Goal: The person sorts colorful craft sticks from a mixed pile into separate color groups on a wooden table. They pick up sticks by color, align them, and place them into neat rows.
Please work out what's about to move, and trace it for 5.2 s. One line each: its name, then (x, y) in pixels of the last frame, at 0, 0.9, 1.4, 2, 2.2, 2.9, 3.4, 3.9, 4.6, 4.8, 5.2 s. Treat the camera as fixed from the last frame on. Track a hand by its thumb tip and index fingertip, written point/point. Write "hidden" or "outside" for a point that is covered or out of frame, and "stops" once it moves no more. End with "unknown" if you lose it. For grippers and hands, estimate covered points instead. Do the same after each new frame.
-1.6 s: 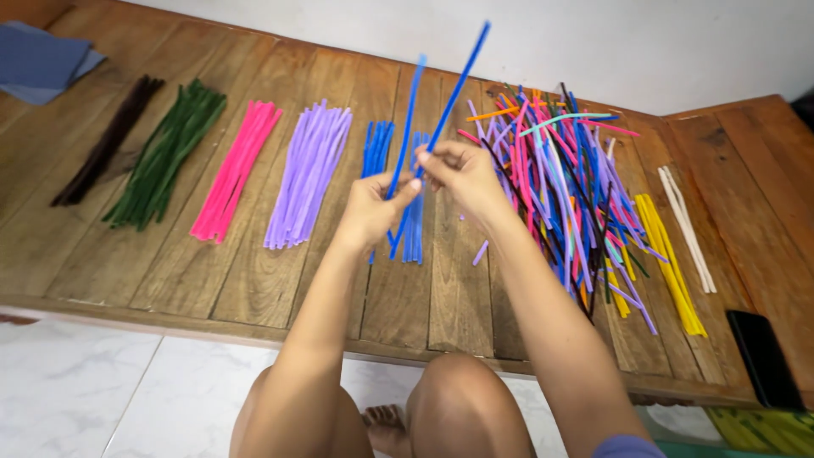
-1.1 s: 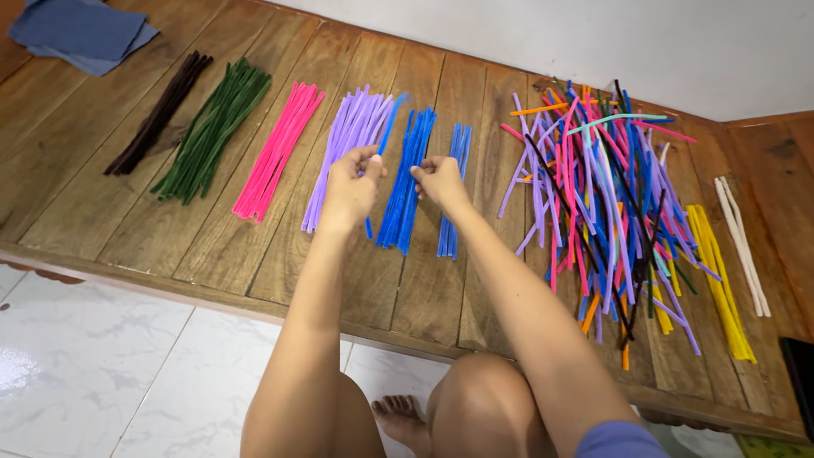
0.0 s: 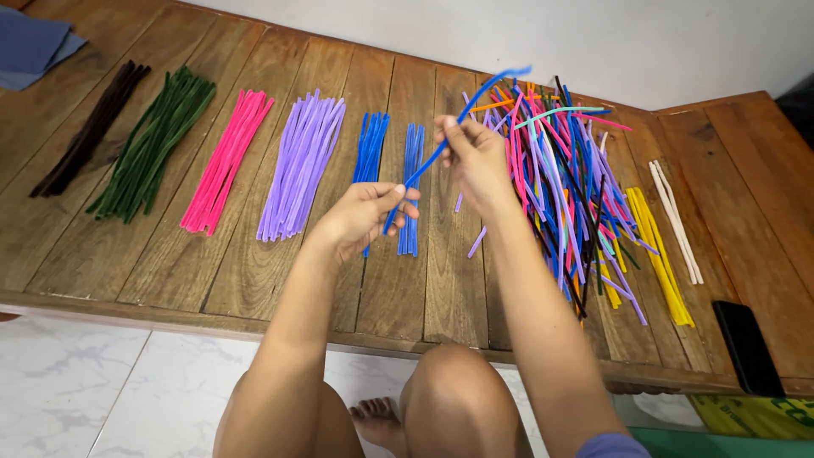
blue pipe cleaner: (450, 136) (465, 102) (468, 110) (453, 125) (450, 121) (451, 134) (463, 126) (464, 123) (474, 96) (460, 105) (459, 99)
left hand: (401, 189)/(416, 198) (422, 190)/(432, 192) (432, 207)/(433, 195) (431, 203)/(434, 192) (429, 199)/(432, 196) (431, 209)/(429, 207) (434, 212)/(435, 209) (431, 195)/(436, 189) stops
right hand: (450, 122)/(438, 122) (433, 148)/(425, 140) (443, 139)/(432, 134) (440, 147)/(426, 148) (425, 175)/(417, 174) (443, 154)/(439, 164) (457, 130)/(449, 137) (438, 155)/(433, 156) (446, 150)/(438, 149) (440, 149)/(435, 153) (443, 141)/(440, 140)

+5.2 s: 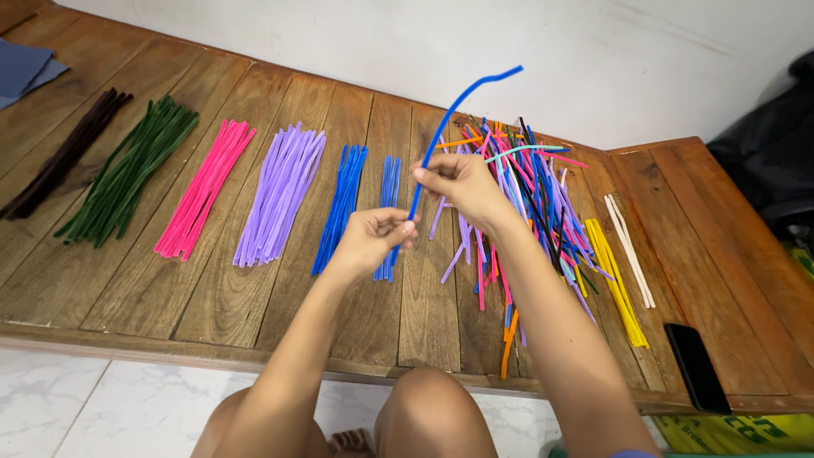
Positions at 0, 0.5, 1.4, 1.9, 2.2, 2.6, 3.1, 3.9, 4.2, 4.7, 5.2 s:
blue pipe cleaner: (435, 139) (437, 159) (436, 242) (414, 239) (406, 222) (419, 233) (419, 248) (407, 225) stops
left hand: (412, 225)/(418, 219) (406, 236)/(411, 232) (382, 182)/(383, 172) (366, 167)/(366, 173) (360, 169)/(362, 166) (360, 171)/(364, 167) (352, 165)/(358, 167) (340, 162)/(347, 165) (336, 162)/(344, 165) (331, 160)/(334, 156) (362, 181)/(365, 172)
right hand: (421, 176)/(418, 176) (437, 145)/(432, 146) (409, 159)/(405, 161) (376, 194)/(379, 187) (377, 199)/(376, 193) (378, 198)/(378, 192) (382, 203)/(382, 199) (391, 218)/(386, 214) (393, 217)/(385, 219) (393, 220)/(382, 224) (394, 213)/(384, 222)

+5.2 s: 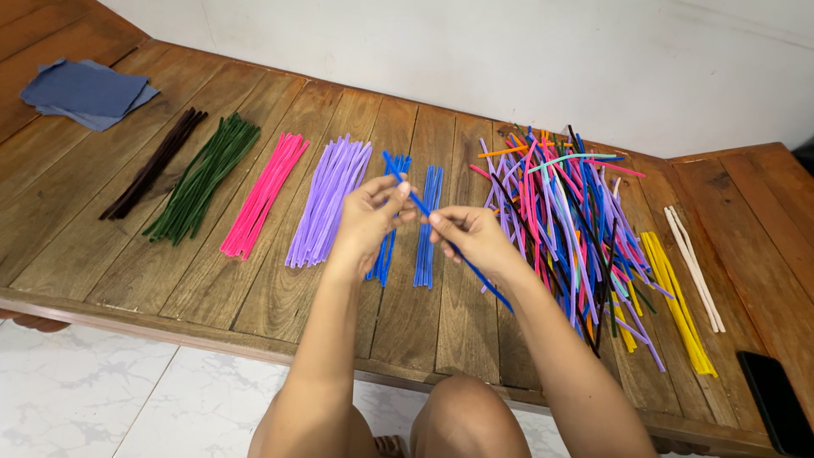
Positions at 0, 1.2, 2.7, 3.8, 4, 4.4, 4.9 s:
blue pipe cleaner: (443, 232) (447, 236) (435, 232) (409, 212) (406, 204) (398, 187) (399, 191)
left hand: (404, 187)/(407, 179) (408, 186)/(410, 181) (405, 186)/(410, 179) (394, 189)/(401, 197) (393, 186)/(400, 193) (408, 193)/(410, 189) (404, 191)/(407, 190)
right hand: (433, 217)/(423, 226) (444, 210)/(425, 224) (441, 245)/(439, 257) (452, 259)/(443, 257) (450, 255)/(441, 252) (448, 247)/(439, 247) (454, 262)/(449, 260)

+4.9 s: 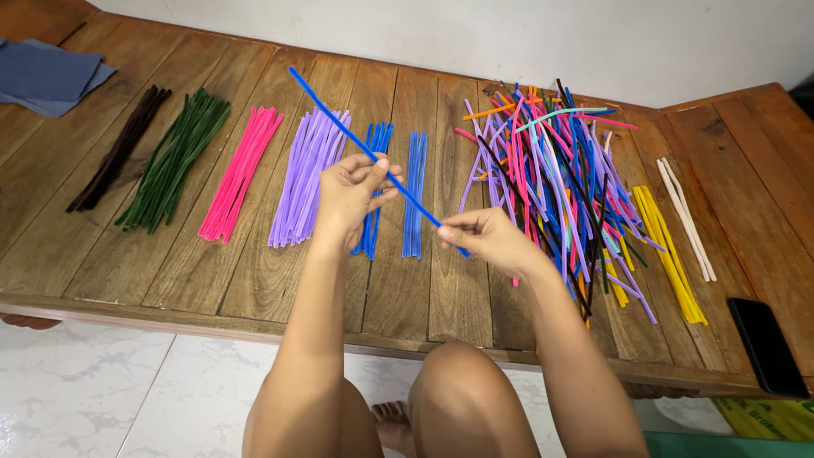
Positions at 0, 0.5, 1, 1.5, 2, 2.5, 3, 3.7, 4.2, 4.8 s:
blue pipe cleaner: (379, 163) (383, 170) (412, 162) (423, 175) (413, 176) (374, 180) (343, 206) (345, 223) (380, 182) (375, 198)
left hand: (383, 162)/(387, 160) (382, 160)/(389, 162) (404, 177)/(404, 176) (417, 185)/(423, 187) (413, 184)/(418, 187) (374, 167)/(383, 164) (292, 147)/(311, 148) (274, 150)/(287, 146) (333, 192)/(334, 184) (362, 221)/(354, 206)
right hand: (442, 233)/(437, 231) (436, 251)/(432, 250) (453, 129)/(442, 122) (456, 130)/(451, 124) (467, 122)/(453, 115) (386, 213)/(381, 220) (373, 246)/(377, 253) (382, 260)/(383, 262) (378, 198)/(378, 199) (375, 203)/(378, 199)

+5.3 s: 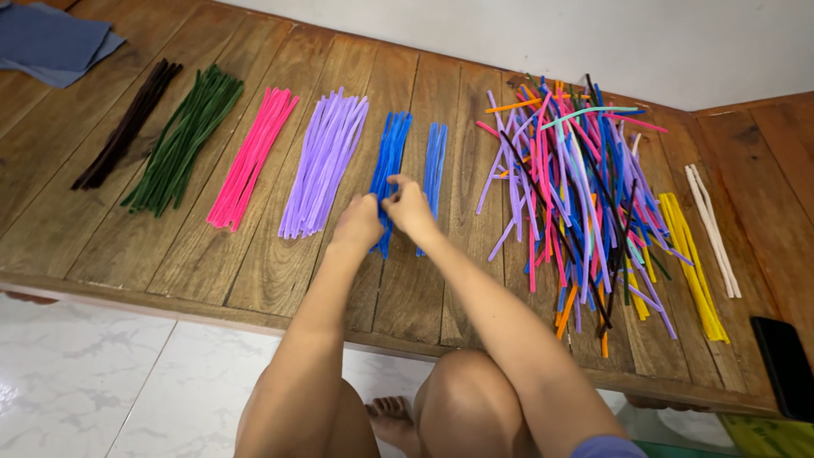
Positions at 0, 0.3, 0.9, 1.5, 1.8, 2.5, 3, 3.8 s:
bunch of lavender pipe cleaners: hidden hidden hidden hidden hidden (520, 172) (550, 189) (587, 183)
left hand: (373, 218)/(373, 207) (372, 220)/(369, 210) (371, 215)/(369, 205) (402, 213)/(397, 191) (463, 227)/(461, 209) (494, 244)/(493, 229) (487, 244)/(497, 233) (481, 223)/(495, 218)
right hand: (385, 202)/(391, 179) (390, 196)/(396, 178) (383, 199)/(387, 184) (426, 208)/(424, 196) (515, 235)/(512, 224) (509, 196)/(520, 178) (550, 196)/(538, 194) (582, 185)/(567, 186)

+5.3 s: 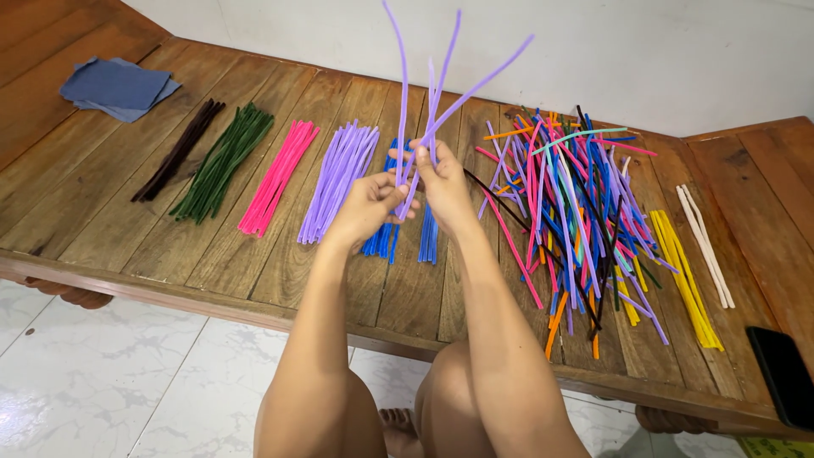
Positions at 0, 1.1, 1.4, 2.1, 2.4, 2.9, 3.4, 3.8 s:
bunch of lavender pipe cleaners: (422, 134) (409, 106) (421, 119) (449, 149) (446, 161) (442, 171) (404, 123) (371, 135)
left hand: (407, 188)/(414, 189) (400, 175)/(412, 176) (403, 186)/(411, 193) (391, 213)/(397, 225) (381, 221)/(387, 235) (373, 223)/(379, 237) (391, 200)/(400, 206) (370, 182)/(374, 171)
right hand: (423, 146)/(412, 145) (406, 156)/(391, 141) (410, 160)/(394, 153) (447, 147)/(433, 139) (462, 144)/(450, 137) (488, 137)/(469, 126) (395, 161)/(381, 155) (376, 180)/(369, 183)

